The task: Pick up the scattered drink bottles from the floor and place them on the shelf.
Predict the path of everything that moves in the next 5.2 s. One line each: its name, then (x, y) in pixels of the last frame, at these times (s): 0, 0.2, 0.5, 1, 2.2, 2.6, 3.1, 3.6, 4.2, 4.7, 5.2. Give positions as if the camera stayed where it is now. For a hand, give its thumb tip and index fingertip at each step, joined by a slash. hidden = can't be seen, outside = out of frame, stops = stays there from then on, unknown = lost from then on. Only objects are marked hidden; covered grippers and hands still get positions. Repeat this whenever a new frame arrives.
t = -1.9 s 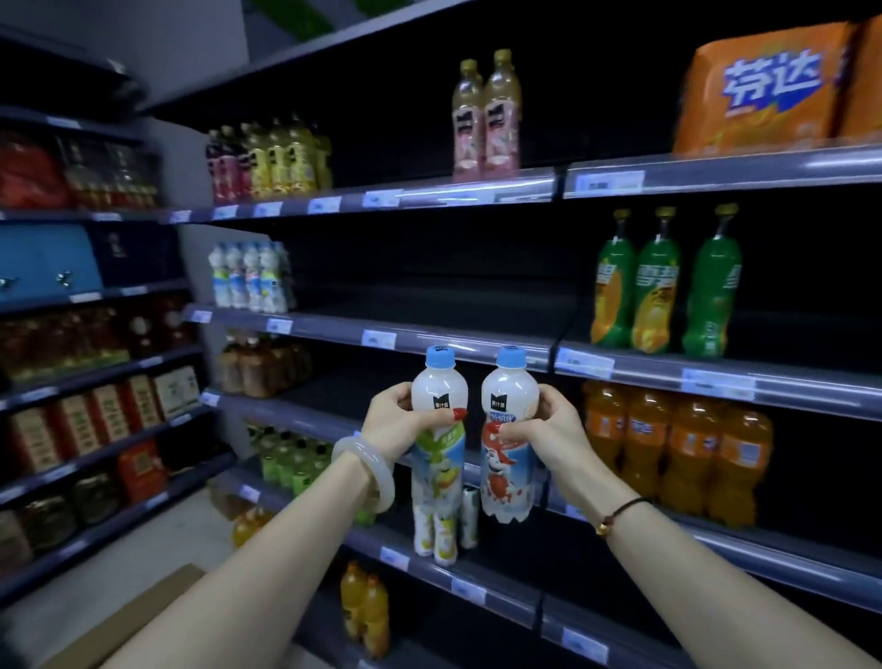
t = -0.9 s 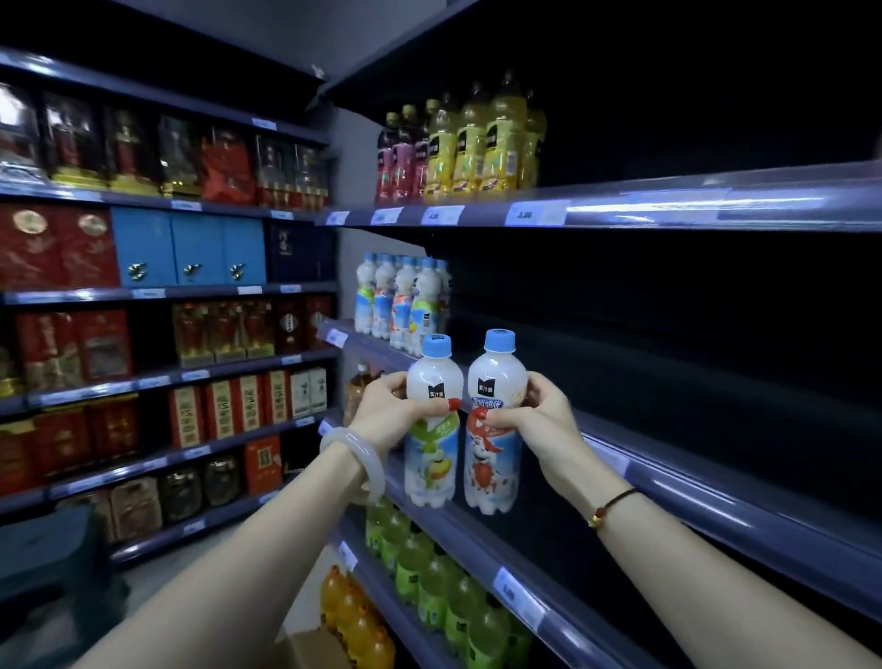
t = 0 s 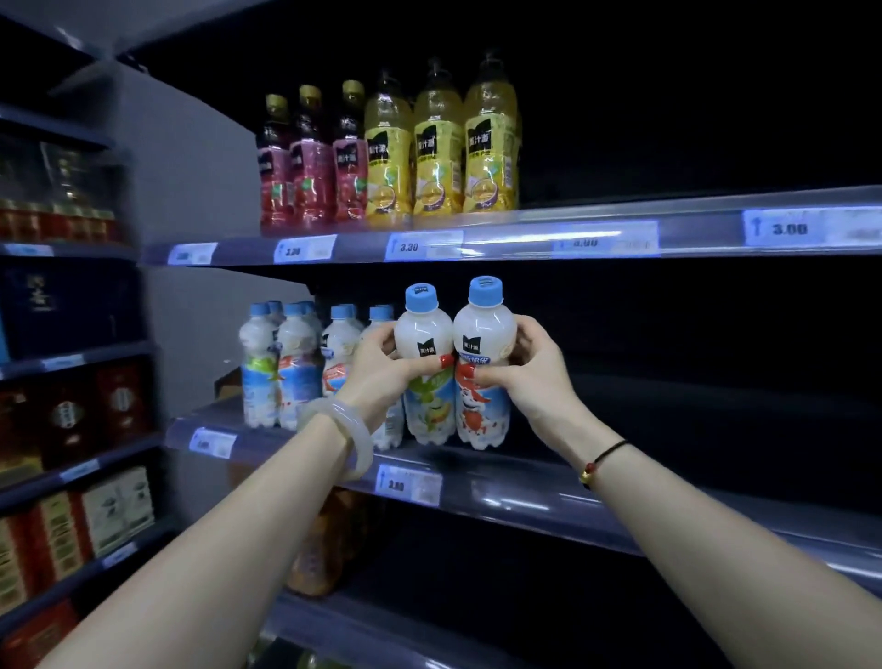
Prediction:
white bottle with blue cap and green label: (426, 368) (431, 373) (430, 381) (438, 378) (441, 385) hidden hidden hidden hidden hidden hidden
white bottle with blue cap and red label: (484, 366) (479, 372) (473, 382) (475, 377) (485, 388) hidden hidden hidden hidden hidden hidden
left hand: (446, 364)/(423, 331) (448, 370)/(430, 341) (452, 366)/(431, 353) (448, 374)/(429, 356) (639, 441)/(631, 415) outside unknown
right hand: (471, 377)/(487, 325) (471, 382)/(489, 338) (468, 382)/(483, 351) (470, 378)/(484, 354) (760, 491)/(773, 470) outside unknown

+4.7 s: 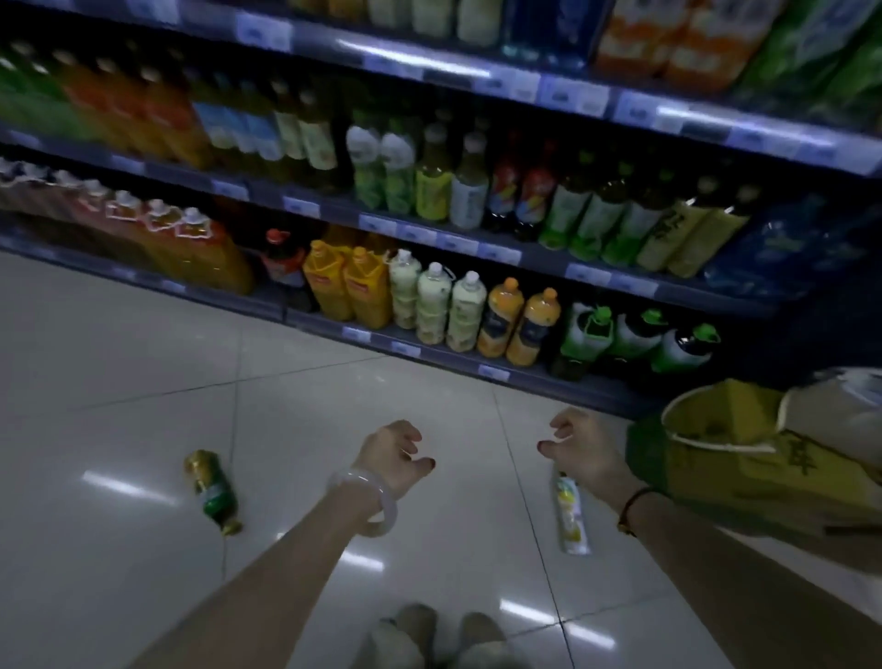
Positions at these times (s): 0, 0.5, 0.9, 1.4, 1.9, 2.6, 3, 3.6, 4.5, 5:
white lemon tea bottle with yellow cap: (571, 510) (571, 510) (567, 507) (558, 507) (524, 468) (292, 427) (195, 438) (235, 441) (244, 440) (241, 436)
left hand: (431, 466)/(422, 445) (498, 479)/(496, 465) (497, 475)/(496, 464) (487, 482)/(486, 471) (467, 472)/(460, 460) (226, 466)/(214, 457) (130, 496)/(123, 488) (201, 500)/(205, 473) (216, 502)/(214, 477) (212, 488)/(200, 481)
right hand: (538, 445)/(551, 431) (560, 504)/(571, 499) (557, 502)/(575, 496) (545, 510)/(560, 505) (507, 477)/(527, 460) (277, 448)/(295, 417) (183, 459)/(199, 427) (230, 458)/(236, 432) (238, 455)/(245, 431) (235, 450)/(242, 426)

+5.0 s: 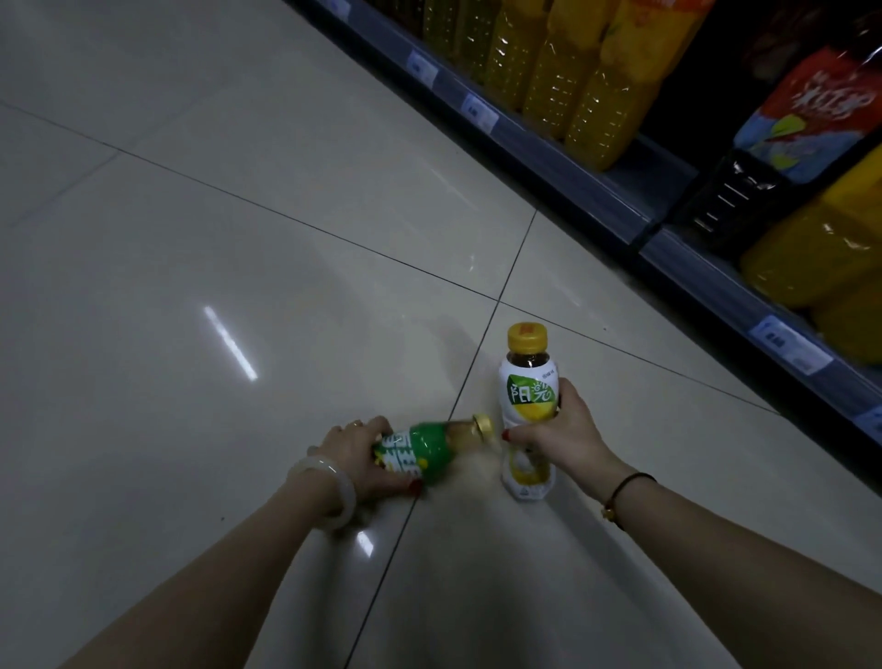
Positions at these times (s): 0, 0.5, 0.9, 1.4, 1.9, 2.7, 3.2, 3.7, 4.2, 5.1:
white lemon tea bottle with yellow cap: (528, 414) (558, 264) hidden hidden hidden hidden hidden hidden hidden hidden
green and yellow Sprite tea bottle: (407, 452) (372, 275) hidden hidden hidden hidden hidden hidden hidden hidden
left hand: (423, 482)/(396, 443) (418, 292)/(385, 248) unknown
right hand: (503, 436)/(528, 392) (520, 303)/(540, 247) unknown

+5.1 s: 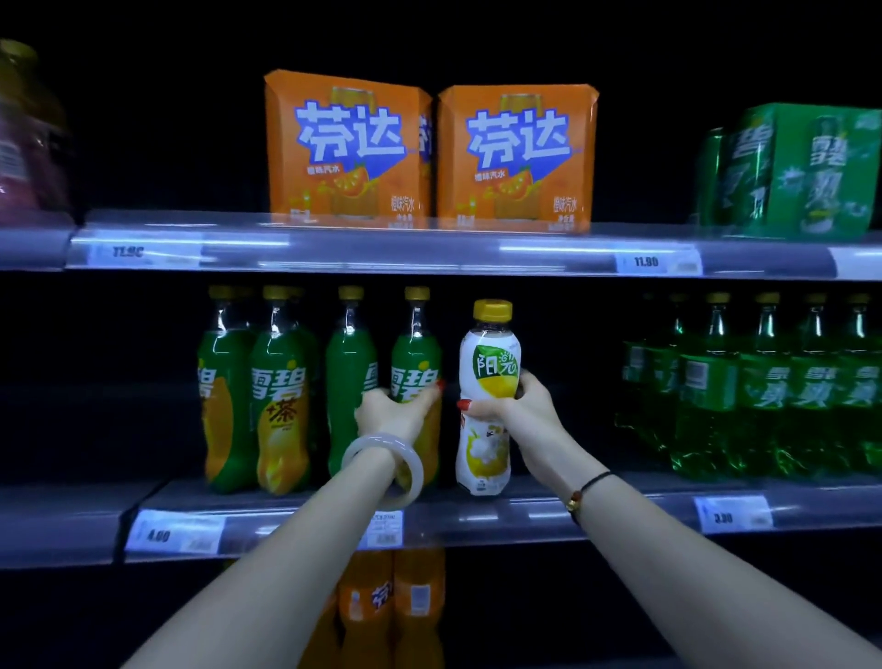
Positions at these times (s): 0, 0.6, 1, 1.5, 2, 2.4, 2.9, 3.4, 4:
white lemon tea bottle with yellow cap: (487, 399) (491, 399) (499, 446) outside outside outside outside outside outside
left hand: (433, 382)/(418, 395) (423, 409)/(404, 399) (406, 461)/(390, 442) outside outside outside outside outside outside
right hand: (462, 408)/(482, 377) (466, 418)/(487, 381) (469, 464)/(493, 423) outside outside outside outside outside outside

